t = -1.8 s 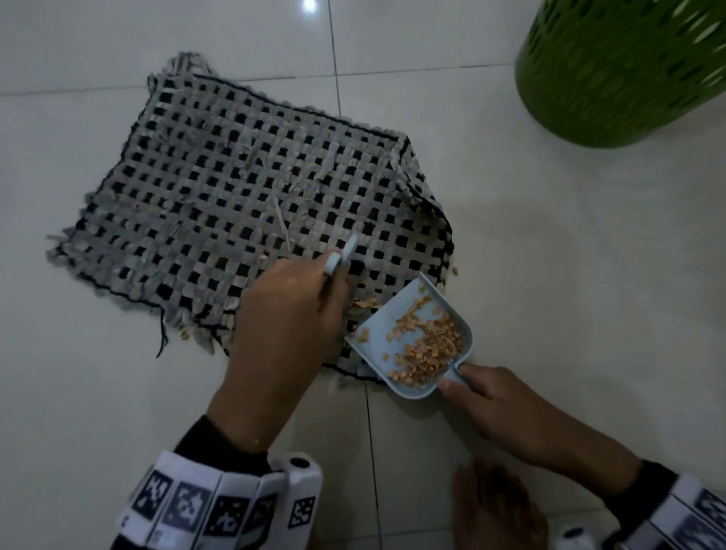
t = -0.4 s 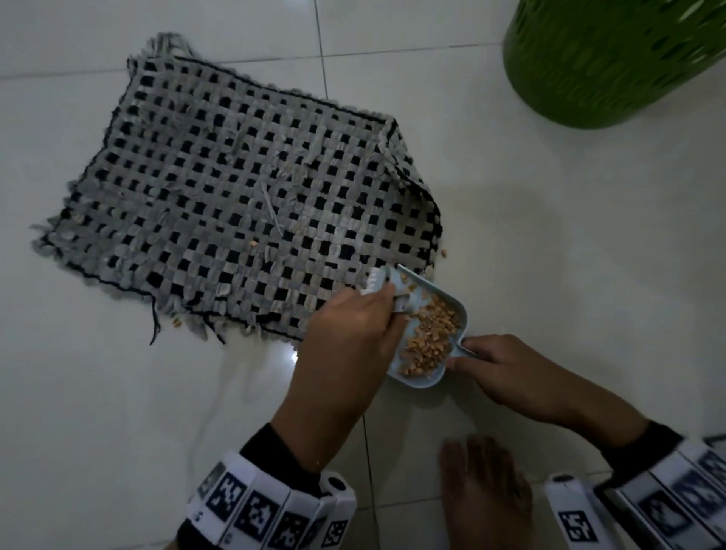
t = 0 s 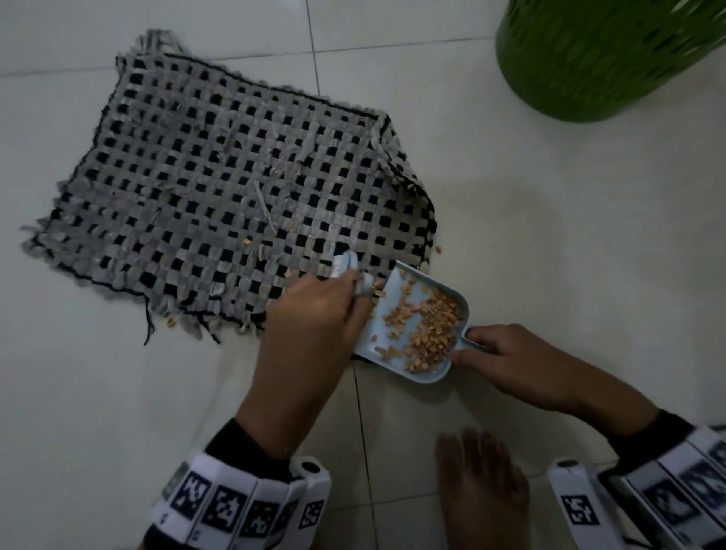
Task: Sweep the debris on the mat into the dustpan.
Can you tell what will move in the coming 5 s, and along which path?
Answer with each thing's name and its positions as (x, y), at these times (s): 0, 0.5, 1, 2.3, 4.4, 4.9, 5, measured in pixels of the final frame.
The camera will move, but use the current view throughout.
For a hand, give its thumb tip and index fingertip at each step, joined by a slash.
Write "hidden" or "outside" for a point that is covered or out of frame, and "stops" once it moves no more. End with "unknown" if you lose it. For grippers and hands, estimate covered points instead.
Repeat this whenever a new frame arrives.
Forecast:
light blue dustpan: (413, 323) (414, 324) (413, 327) (411, 327) (432, 315) (431, 327) (415, 310)
small light blue hand brush: (349, 270) (376, 276) (367, 246) (386, 241) (420, 307) (410, 294) (430, 310)
pile of brown crumb debris: (430, 331) (426, 331) (425, 333) (422, 334) (444, 319) (434, 344) (454, 316)
left hand: (363, 292)/(355, 292) (384, 298)/(375, 285) (365, 262)/(358, 268) (364, 244)/(372, 232) (428, 373)/(419, 325) (421, 363)/(413, 313) (437, 373)/(435, 326)
right hand: (448, 347)/(447, 363) (449, 335)/(470, 374) (450, 344)/(479, 380) (447, 343)/(477, 380) (446, 344)/(453, 386) (449, 339)/(464, 375) (448, 347)/(459, 385)

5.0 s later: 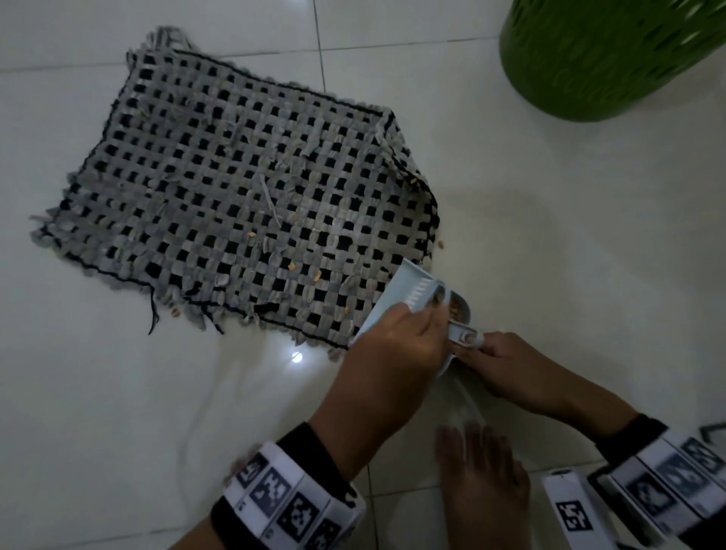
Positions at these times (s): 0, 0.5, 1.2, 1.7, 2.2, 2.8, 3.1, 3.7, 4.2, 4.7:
light blue dustpan: (417, 304) (413, 312) (402, 306) (406, 308) (413, 309) (405, 309) (361, 300) (327, 299) (329, 299) (336, 296)
small light blue hand brush: (432, 303) (449, 318) (292, 272) (347, 266) (381, 277) (353, 270) (212, 225) (237, 230) (265, 248) (307, 281)
pile of brown crumb debris: (456, 311) (442, 314) (422, 319) (424, 321) (427, 320) (426, 321) (381, 313) (347, 312) stops
left hand: (439, 365)/(437, 318) (453, 363)/(449, 334) (285, 267)/(295, 270) (351, 279)/(357, 285) (385, 291)/(387, 287) (352, 281)/(352, 283) (203, 212)/(218, 223) (228, 232)/(227, 264) (259, 255)/(255, 285) (304, 289)/(304, 284)
right hand: (449, 341)/(460, 379) (445, 333)/(458, 371) (440, 317)/(461, 350) (442, 319)/(463, 357) (442, 318)/(459, 354) (444, 321)/(458, 360) (399, 314)/(430, 347) (351, 323)/(364, 354) (350, 323)/(368, 357) (350, 321)/(361, 354)

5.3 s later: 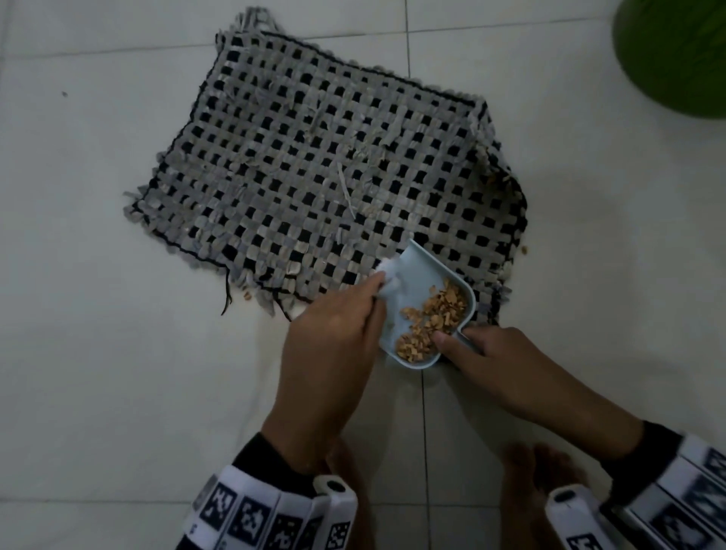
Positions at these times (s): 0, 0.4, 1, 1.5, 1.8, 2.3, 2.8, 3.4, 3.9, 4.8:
light blue dustpan: (422, 304) (423, 305) (425, 300) (438, 308) (456, 318) (523, 364) (513, 358) (512, 352) (508, 354) (533, 358)
small light blue hand brush: (388, 278) (392, 271) (436, 293) (431, 297) (359, 275) (355, 274) (440, 296) (509, 362) (477, 327) (514, 341)
pile of brown crumb debris: (432, 321) (433, 322) (448, 319) (456, 328) (475, 335) (544, 380) (535, 378) (528, 369) (527, 371) (549, 376)
left hand: (384, 298)/(381, 283) (385, 292)/(381, 286) (430, 316)/(426, 299) (434, 326)/(430, 298) (345, 268)/(357, 288) (332, 263)/(350, 290) (438, 315)/(431, 304) (514, 378)/(499, 349) (484, 352)/(470, 333) (515, 356)/(511, 330)
right hand: (434, 331)/(443, 365) (437, 330)/(461, 370) (438, 332)/(459, 372) (450, 341)/(461, 377) (490, 347)/(499, 388) (566, 396)/(592, 439) (549, 394)/(573, 447) (543, 384)/(543, 416) (547, 387)/(536, 409) (571, 396)/(584, 432)

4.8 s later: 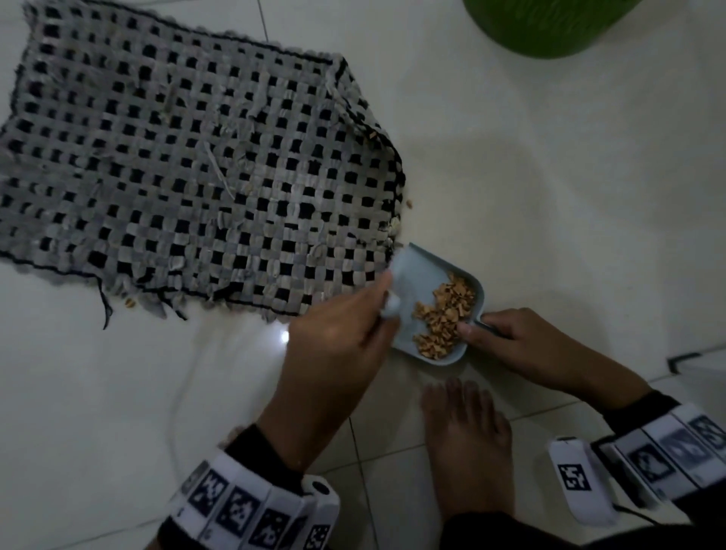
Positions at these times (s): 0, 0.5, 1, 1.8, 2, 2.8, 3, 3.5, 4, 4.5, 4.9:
light blue dustpan: (430, 304) (421, 298) (488, 279) (503, 269) (481, 260) (408, 255) (322, 290) (266, 406) (248, 394) (252, 387) (253, 387)
small light blue hand brush: (392, 289) (445, 311) (476, 225) (507, 250) (525, 270) (337, 223) (162, 266) (85, 371) (88, 334) (122, 355) (89, 329)
pile of brown crumb debris: (445, 316) (460, 305) (490, 290) (524, 276) (531, 272) (426, 271) (340, 302) (288, 409) (270, 398) (272, 393) (275, 392)
left hand: (394, 303)/(391, 280) (439, 363)/(440, 316) (455, 263)/(478, 235) (495, 295)/(506, 256) (513, 312)/(527, 277) (309, 228)/(317, 208) (123, 274)/(149, 271) (75, 385)/(69, 370) (71, 356)/(74, 335) (100, 381)/(105, 357) (70, 352)/(70, 331)
right hand: (462, 329)/(481, 359) (464, 337)/(488, 356) (499, 299)/(510, 333) (507, 298)/(508, 336) (520, 306)/(506, 335) (441, 285)/(485, 315) (358, 314)/(400, 343) (299, 422)/(345, 435) (278, 414)/(327, 426) (280, 407)/(327, 418) (280, 406)/(329, 417)

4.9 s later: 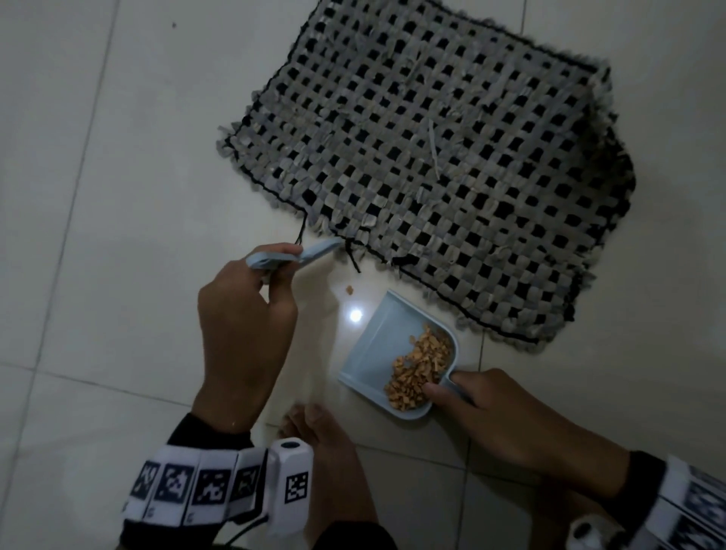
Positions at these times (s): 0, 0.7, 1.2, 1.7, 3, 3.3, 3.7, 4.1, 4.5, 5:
light blue dustpan: (400, 355) (402, 354) (406, 355) (403, 355) (405, 317) (417, 288) (485, 237) (486, 242) (491, 239) (495, 240)
small light blue hand brush: (306, 253) (357, 303) (379, 334) (361, 334) (377, 318) (390, 273) (436, 120) (462, 141) (476, 169) (484, 156)
pile of brown crumb debris: (419, 369) (420, 368) (419, 368) (419, 368) (423, 328) (429, 303) (497, 257) (494, 262) (497, 258) (505, 261)
left hand: (289, 266)/(295, 249) (344, 319)/(349, 299) (371, 347)/(373, 326) (350, 334)/(352, 314) (346, 297)/(354, 280) (366, 269)/(371, 249) (430, 124)/(430, 119) (460, 141)/(442, 162) (478, 168)/(474, 174) (478, 159)/(481, 147)
right hand: (424, 384)/(462, 415) (428, 382)/(449, 408) (425, 381)/(447, 409) (426, 381)/(448, 411) (429, 333)/(464, 381) (436, 324)/(457, 364) (498, 276)/(495, 318) (500, 274)/(512, 315) (497, 274)/(522, 312) (509, 273)/(521, 317)

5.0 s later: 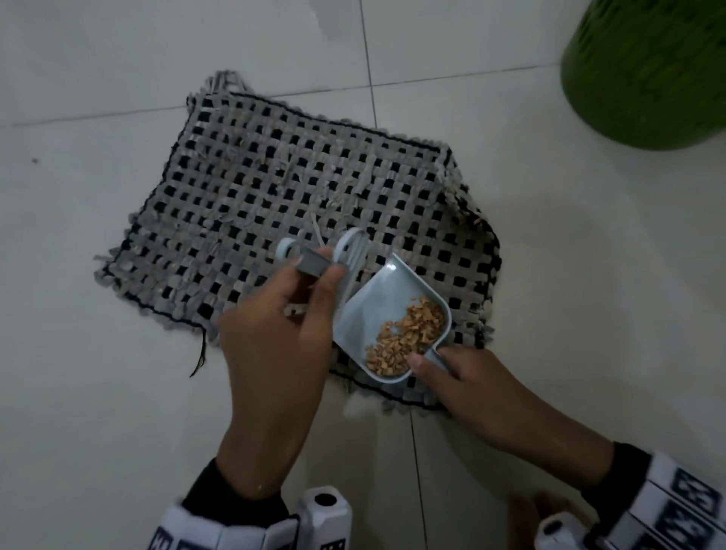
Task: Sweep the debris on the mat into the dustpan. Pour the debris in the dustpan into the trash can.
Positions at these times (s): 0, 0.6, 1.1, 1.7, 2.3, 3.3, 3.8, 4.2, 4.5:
light blue dustpan: (392, 320) outside hidden outside hidden hidden outside outside outside
small light blue hand brush: (343, 265) hidden hidden outside hidden hidden outside outside outside
pile of brown crumb debris: (406, 338) outside hidden hidden hidden hidden hidden hidden hidden
right hand: (410, 352)/(436, 390) outside unknown

